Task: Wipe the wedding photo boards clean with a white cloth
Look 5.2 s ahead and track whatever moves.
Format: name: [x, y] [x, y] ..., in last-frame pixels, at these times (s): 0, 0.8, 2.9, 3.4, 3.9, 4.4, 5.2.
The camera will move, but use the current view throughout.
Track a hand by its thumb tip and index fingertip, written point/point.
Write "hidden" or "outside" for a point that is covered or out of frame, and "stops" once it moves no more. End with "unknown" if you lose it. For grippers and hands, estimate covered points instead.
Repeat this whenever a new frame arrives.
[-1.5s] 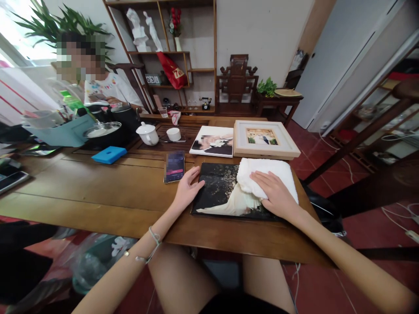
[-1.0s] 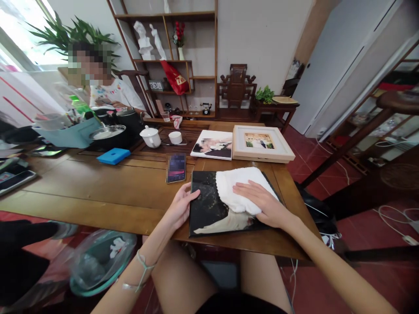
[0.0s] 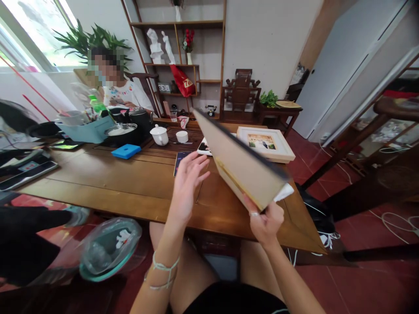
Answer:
black wedding photo board with white back: [215, 184] [223, 177] [241, 189] stops
white cloth: [284, 192] [266, 191] [268, 174] [276, 172] [262, 180] [264, 207] [263, 189]
left hand: [197, 165]/[195, 156] [181, 190]/[184, 186] [215, 177]/[208, 180] [217, 183]/[218, 175] [214, 181]/[218, 173] stops

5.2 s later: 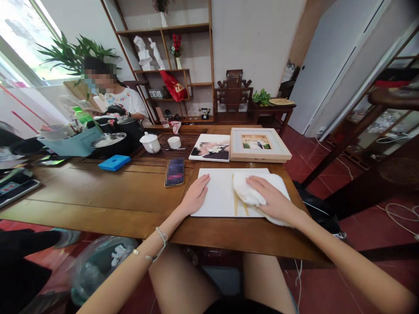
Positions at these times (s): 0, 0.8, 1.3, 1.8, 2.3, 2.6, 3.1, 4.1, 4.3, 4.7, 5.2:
white cloth: [261, 194] [262, 175] [260, 189] [263, 202] [257, 178] [262, 203] [253, 184] [230, 190] [228, 193] [235, 188] [219, 169]
right hand: [259, 202]/[245, 183] [263, 186]/[249, 171] [269, 203]/[246, 187] [271, 218]/[245, 196] [258, 189]/[245, 175] [266, 214]/[245, 196] [252, 198]/[237, 182] [226, 207]/[217, 192] [220, 210]/[213, 191] [230, 190]/[224, 187] [212, 171]/[211, 173]

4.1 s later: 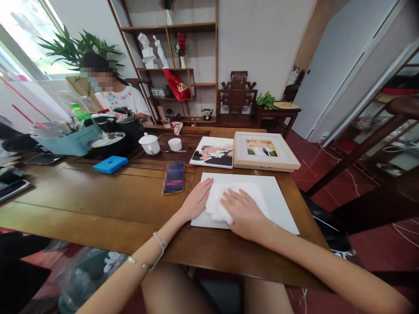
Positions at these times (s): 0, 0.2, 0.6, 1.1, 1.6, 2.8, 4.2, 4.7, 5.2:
white cloth: [234, 202] [232, 206] [239, 201] [222, 178] [243, 189] [241, 188] [250, 220] [257, 202] [268, 184]
right hand: [229, 222]/[220, 204] [222, 224]/[215, 202] [234, 203]/[227, 198] [215, 180]/[213, 182] [237, 207]/[228, 191] [245, 204]/[230, 188] [256, 227]/[238, 216] [270, 218]/[248, 205] [267, 201]/[256, 181]

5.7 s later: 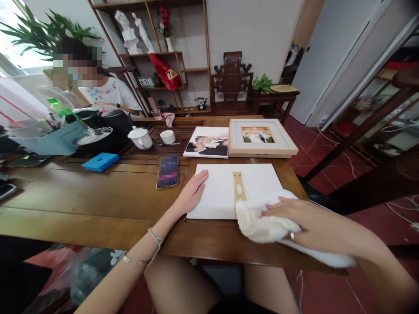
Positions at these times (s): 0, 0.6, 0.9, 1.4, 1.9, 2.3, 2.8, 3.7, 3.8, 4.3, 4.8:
white cloth: [278, 225] [260, 202] [258, 181] [239, 200] [252, 180] [248, 181] [228, 205] [231, 177] [221, 171] [241, 172] [229, 189]
right hand: [291, 229]/[263, 216] [271, 222]/[239, 196] [257, 195]/[244, 175] [241, 218]/[226, 196] [244, 191]/[237, 174] [246, 195]/[231, 179] [228, 233]/[210, 204] [218, 169]/[221, 174] [211, 164]/[214, 170] [231, 174]/[230, 167] [226, 206]/[219, 186]

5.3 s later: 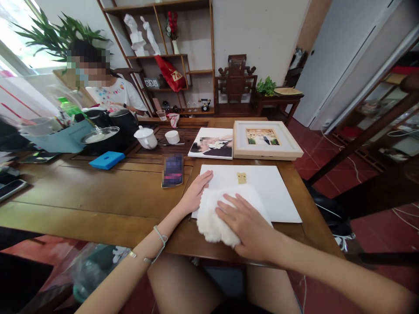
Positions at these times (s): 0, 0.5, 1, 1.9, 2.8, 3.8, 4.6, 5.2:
white cloth: [230, 215] [245, 184] [246, 176] [270, 181] [262, 189] [251, 180] [257, 189] [255, 185]
right hand: [234, 238]/[216, 208] [245, 205]/[232, 184] [243, 186]/[236, 173] [269, 192]/[259, 177] [271, 207]/[247, 195] [246, 190]/[237, 175] [259, 197]/[251, 181] [257, 194]/[248, 182]

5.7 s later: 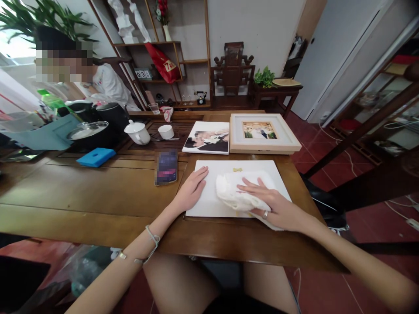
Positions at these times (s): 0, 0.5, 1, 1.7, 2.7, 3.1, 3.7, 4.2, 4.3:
white cloth: [246, 194] [239, 186] [237, 167] [230, 176] [229, 177] [222, 196] [207, 164] [265, 169] [265, 175]
right hand: [249, 204]/[237, 187] [238, 183]/[232, 172] [229, 176]/[225, 162] [232, 191]/[223, 172] [228, 197]/[222, 175] [225, 216]/[215, 198] [203, 161]/[204, 165] [260, 165]/[258, 160] [260, 179]/[256, 169]

